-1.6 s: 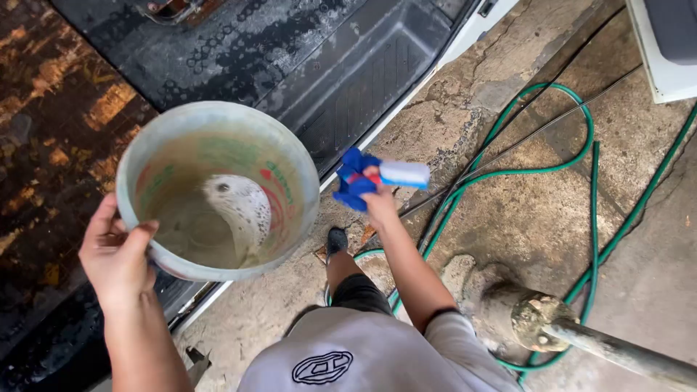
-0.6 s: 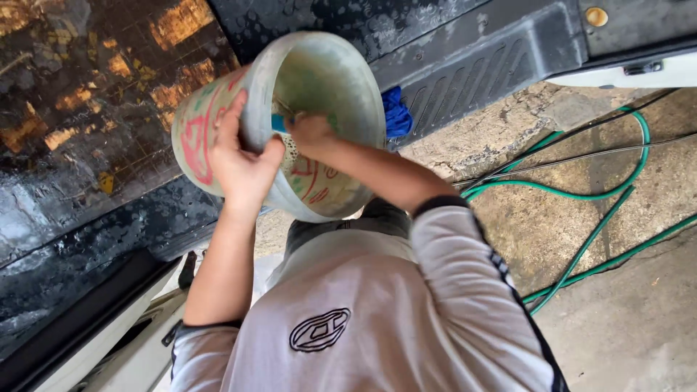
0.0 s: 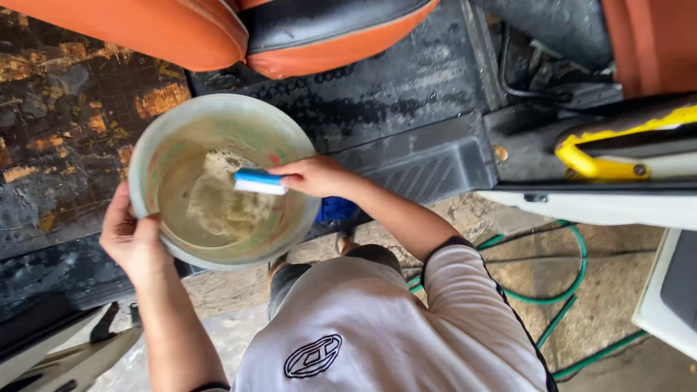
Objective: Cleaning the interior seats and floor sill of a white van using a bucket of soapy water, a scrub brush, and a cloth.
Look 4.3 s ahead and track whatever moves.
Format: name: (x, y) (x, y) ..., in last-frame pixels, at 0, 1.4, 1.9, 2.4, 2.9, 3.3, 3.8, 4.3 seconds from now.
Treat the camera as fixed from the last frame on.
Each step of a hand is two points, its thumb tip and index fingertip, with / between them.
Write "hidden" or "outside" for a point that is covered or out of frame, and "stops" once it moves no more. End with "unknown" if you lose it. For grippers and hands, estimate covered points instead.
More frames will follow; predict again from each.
translucent plastic bucket: (223, 182) (278, 169) (278, 169) (195, 171) (112, 151) (173, 158) (153, 167) (146, 162)
blue scrub brush with red handle: (262, 181) outside (440, 20) (430, 64) (238, 117) (224, 143) (189, 124) (162, 18)
left hand: (157, 210)/(130, 181) outside (221, 208)/(181, 189) (172, 239)/(178, 227) (177, 193)/(182, 188) (226, 209)/(210, 205) (172, 202)/(150, 187) (155, 198)/(139, 187)
right hand: (283, 186)/(269, 173) outside (446, 48)/(453, 19) (436, 91)/(444, 66) (272, 136)/(251, 101) (232, 144)/(235, 141) (229, 126)/(195, 113) (215, 49)/(172, 33)

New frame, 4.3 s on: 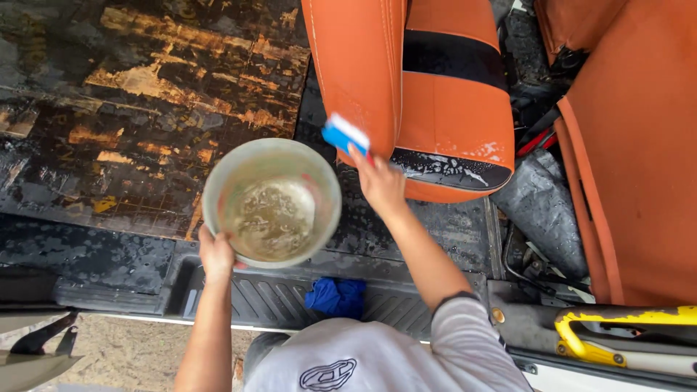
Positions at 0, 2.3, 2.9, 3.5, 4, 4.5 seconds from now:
translucent plastic bucket: (272, 204) (257, 185) stops
blue scrub brush with red handle: (347, 136) (413, 202) (416, 209) (369, 204) (420, 217) (407, 218)
right hand: (361, 163)/(350, 146) (400, 217)/(420, 205) (409, 224)/(430, 214) (364, 207)/(373, 210) (407, 216)/(407, 219) (395, 214)/(399, 218)

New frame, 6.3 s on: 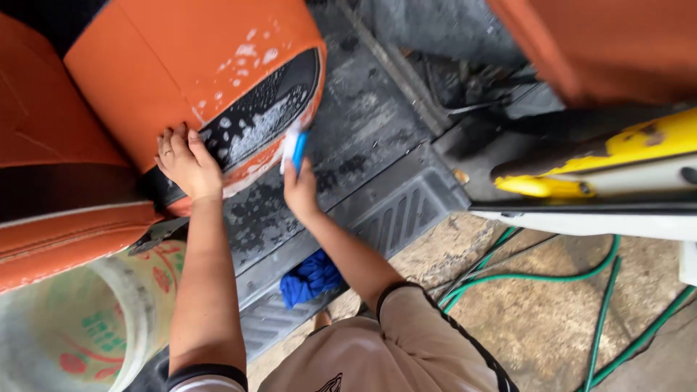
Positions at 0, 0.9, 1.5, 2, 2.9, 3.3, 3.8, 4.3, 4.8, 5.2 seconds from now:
blue scrub brush with red handle: (294, 150) (312, 121) (271, 73) (287, 40) outside (265, 59) outside (271, 69) outside (259, 96)
left hand: (195, 135)/(184, 126) (191, 142)/(168, 131) (197, 145)/(175, 134) (204, 139)/(181, 130) (210, 143)/(186, 131) (202, 138)/(186, 138) stops
right hand: (293, 153)/(298, 151) (309, 122)/(314, 122) (271, 93)/(300, 83) (285, 59)/(315, 44) outside (271, 70)/(296, 52) outside (274, 80)/(299, 53) outside (266, 110)/(285, 74)

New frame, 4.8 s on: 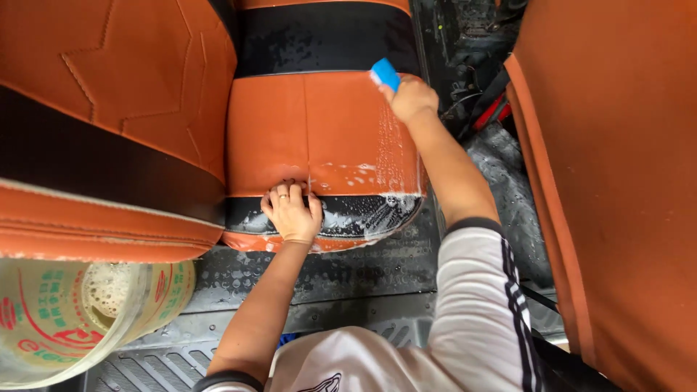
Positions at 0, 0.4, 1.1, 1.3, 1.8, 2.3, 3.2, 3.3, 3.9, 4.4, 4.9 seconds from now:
translucent plastic bucket: (87, 314) (87, 314) (87, 314) (87, 314) (87, 314) (87, 314) (87, 314) (87, 314) (111, 298) (119, 287) outside
blue scrub brush with red handle: (384, 76) (372, 195) (334, 150) (348, 188) (311, 90) (311, 137) (305, 191) (279, 235) (129, 278) (73, 337) (152, 236)
left hand: (312, 194)/(303, 187) (311, 196)/(300, 188) (311, 197)/(303, 190) (310, 198)/(303, 191) (315, 197)/(311, 187) (311, 200)/(307, 193) (123, 311)/(85, 311) (25, 349)/outside (129, 387)/outside (91, 361)/(39, 359) outside
right hand: (381, 87)/(406, 90) (373, 210)/(399, 191) (335, 166)/(360, 152) (348, 198)/(375, 180) (310, 102)/(336, 91) (306, 147)/(337, 131) (311, 213)/(325, 191) (290, 256)/(298, 225) (148, 279)/(141, 263) (88, 352)/(78, 321) (165, 266)/(171, 233)

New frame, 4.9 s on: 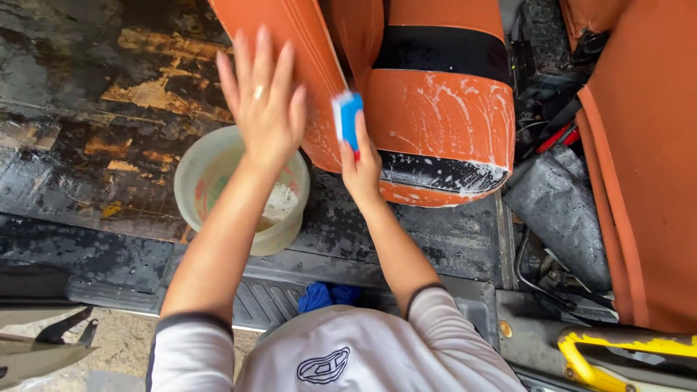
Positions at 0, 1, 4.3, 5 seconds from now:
blue scrub brush with red handle: (348, 121) (336, 105) (370, 161) (354, 125)
left hand: (294, 89)/(281, 47) (306, 52)/(315, 15) unknown
right hand: (345, 146)/(362, 119) (334, 132)/(348, 101) (353, 176)/(363, 160) (352, 147)/(370, 121)

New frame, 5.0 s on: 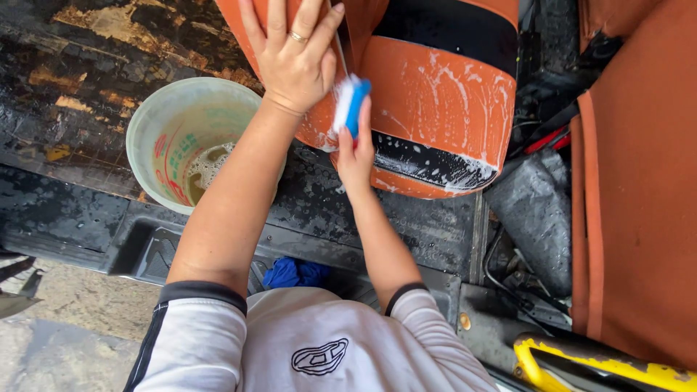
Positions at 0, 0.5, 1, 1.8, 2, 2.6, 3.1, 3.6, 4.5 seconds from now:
blue scrub brush with red handle: (351, 107) (364, 87) (367, 65) outside (349, 1) (357, 79) (357, 79) (359, 81) outside
left hand: (319, 48)/(335, 11) (332, 36)/(343, 2) outside outside outside outside outside outside outside
right hand: (345, 131)/(369, 104) (365, 105)/(377, 73) (369, 83)/(377, 48) outside (351, 20)/outside (358, 87)/(366, 68) (358, 88)/(368, 67) (358, 90)/(370, 68) outside

